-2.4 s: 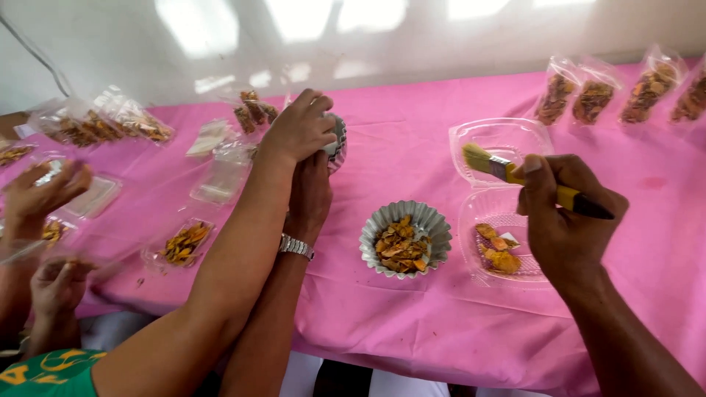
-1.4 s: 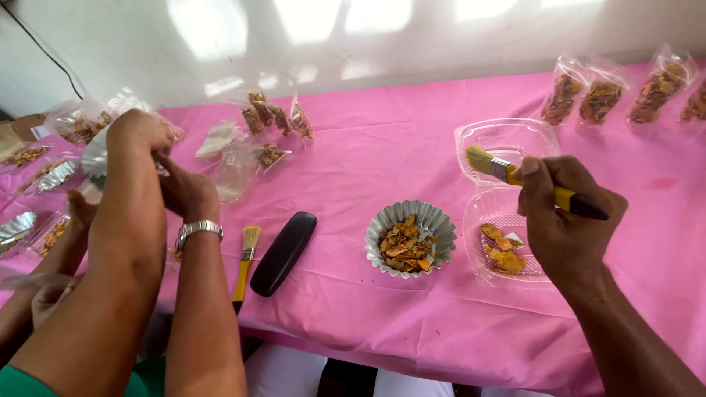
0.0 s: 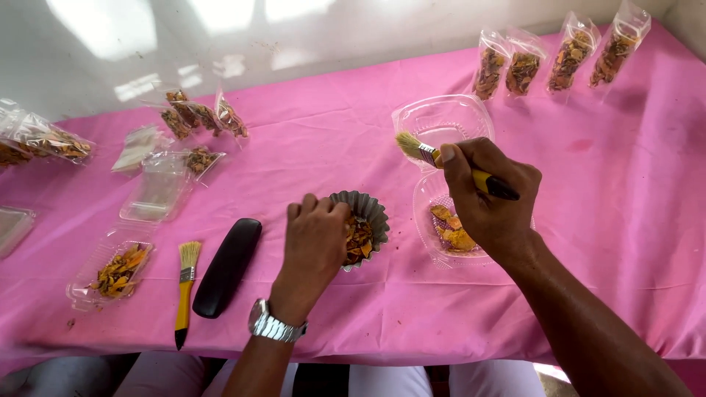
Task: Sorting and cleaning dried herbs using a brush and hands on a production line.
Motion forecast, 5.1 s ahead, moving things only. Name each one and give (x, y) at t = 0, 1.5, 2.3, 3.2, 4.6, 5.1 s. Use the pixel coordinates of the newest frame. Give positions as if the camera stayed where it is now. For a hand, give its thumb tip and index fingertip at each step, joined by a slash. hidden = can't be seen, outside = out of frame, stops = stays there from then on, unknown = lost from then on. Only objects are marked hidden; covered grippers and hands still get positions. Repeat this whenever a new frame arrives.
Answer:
yellow-handled paintbrush: (455, 164) (389, 210) (394, 221) (393, 221) (390, 223) (387, 217)
left hand: (342, 229)/(342, 218) (330, 196)/(331, 198) (335, 196)/(335, 197) stops
right hand: (450, 147)/(446, 171) (385, 203)/(380, 211) (384, 206)/(383, 219) (385, 207)/(382, 221) (381, 207)/(381, 226) (380, 208)/(377, 225)

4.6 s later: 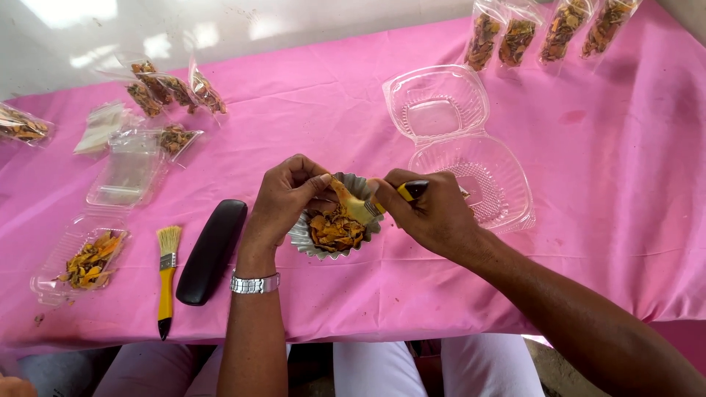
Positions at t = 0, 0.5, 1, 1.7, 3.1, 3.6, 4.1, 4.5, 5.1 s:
yellow-handled paintbrush: (387, 200) (384, 193) (386, 197) (383, 200) (525, 172) (495, 187) hidden hidden hidden
dried orange herb slice: (339, 190) (336, 186) (337, 185) (335, 186) (456, 196) hidden hidden hidden hidden
left hand: (328, 176)/(327, 178) (330, 176)/(327, 178) (330, 175)/(328, 178) (327, 175)/(327, 177) (446, 202)/(453, 198) (459, 310)/(469, 260) unknown
right hand: (377, 182)/(378, 203) (376, 183)/(373, 202) (376, 187)/(371, 203) (373, 185)/(373, 204) (511, 187)/(507, 170) (464, 211)/(450, 181) unknown

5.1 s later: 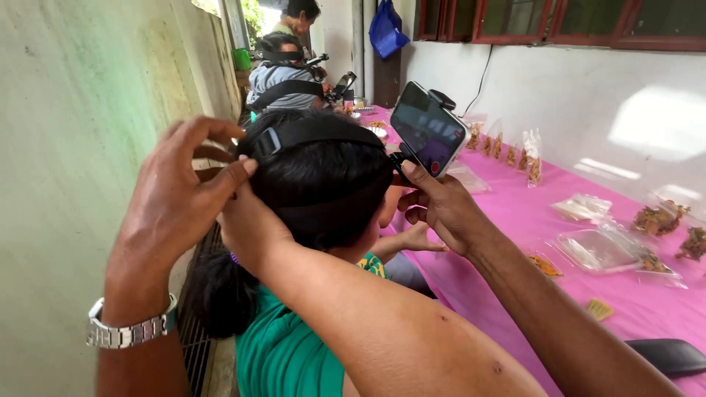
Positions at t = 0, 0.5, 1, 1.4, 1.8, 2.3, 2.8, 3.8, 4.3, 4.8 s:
smartphone on head-strap mount: (428, 128) (406, 117) (384, 106) (379, 106) (371, 99) (360, 84) (338, 80) (403, 111) (409, 123) (394, 108)
left hand: (251, 165)/(246, 141) (211, 206)/(193, 189) (199, 209)/(198, 195) (204, 217)/(199, 208) (176, 202)/(165, 178) (195, 204)/(184, 164) (210, 228)/(196, 192) (218, 191)/(213, 162) (219, 181)/(214, 146) (214, 183)/(205, 155)
right hand: (405, 162)/(392, 182) (378, 158)/(377, 165) (354, 155)/(357, 157) (350, 155)/(353, 155) (346, 152)/(350, 151) (342, 136)/(358, 132) (330, 127)/(339, 124) (383, 180)/(401, 179) (383, 199)/(414, 192) (365, 153)/(367, 152)

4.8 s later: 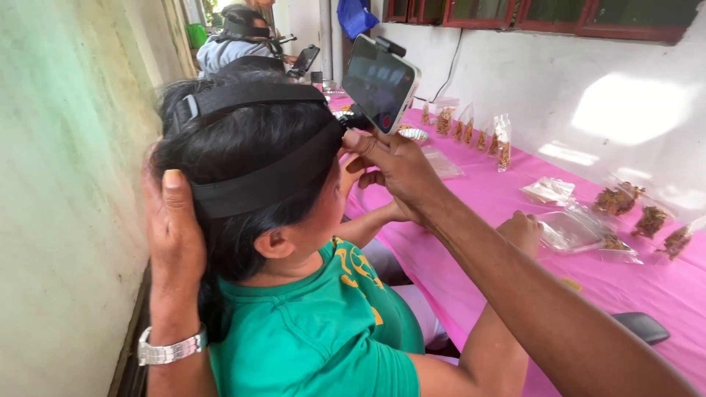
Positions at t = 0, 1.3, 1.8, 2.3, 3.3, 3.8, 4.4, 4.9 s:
smartphone on head-strap mount: (379, 84) (385, 70) (377, 74) stops
left hand: (171, 170)/(158, 137) (210, 198)/(198, 154) (216, 205)/(197, 170) (222, 216)/(208, 182) (162, 212)/(146, 155) (87, 219)/(83, 197) (91, 199)/(133, 160) (195, 191)/(170, 143)
right hand: (348, 134)/(348, 134) (337, 130)/(371, 100) (325, 130)/(338, 110) (339, 140)/(343, 122) (366, 185)/(377, 147) (379, 219)/(382, 171) (463, 262)/(454, 191) (490, 279)/(476, 205)

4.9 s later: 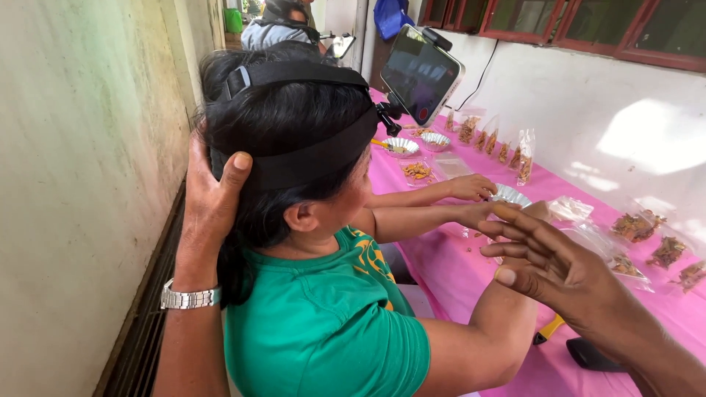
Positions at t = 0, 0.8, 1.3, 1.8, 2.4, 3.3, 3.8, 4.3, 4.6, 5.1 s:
left hand: (242, 155)/(220, 112) (229, 152)/(201, 112) unknown
right hand: (502, 276)/(496, 206) (615, 352)/(609, 250) outside outside outside outside outside outside outside outside

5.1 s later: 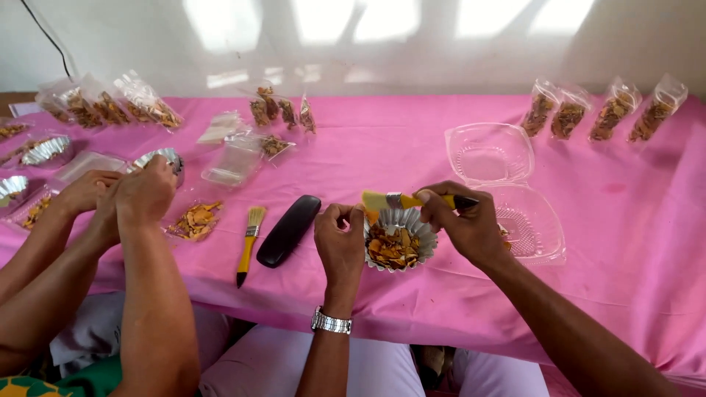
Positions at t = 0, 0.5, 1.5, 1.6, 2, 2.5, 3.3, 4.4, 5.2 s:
yellow-handled paintbrush: (419, 201) (422, 206) (419, 206) (421, 214) (430, 205) (444, 210) (442, 195) (427, 212) (423, 228)
dried orange herb slice: (370, 214) (372, 222) (374, 229) (374, 230) (375, 229) (376, 229) (384, 234) stops
left hand: (361, 210)/(358, 219) (360, 216)/(358, 224) (366, 221)/(361, 232) (364, 224)/(362, 226) (364, 221)/(362, 225) (363, 220)/(363, 228) (371, 227)/(371, 235) stops
right hand: (421, 194)/(417, 196) (428, 191)/(425, 204) (427, 194)/(423, 201) (418, 202)/(423, 214) (429, 194)/(430, 201) (441, 185)/(443, 202) (441, 176)/(441, 189) (427, 193)/(424, 210) (416, 208)/(418, 224)

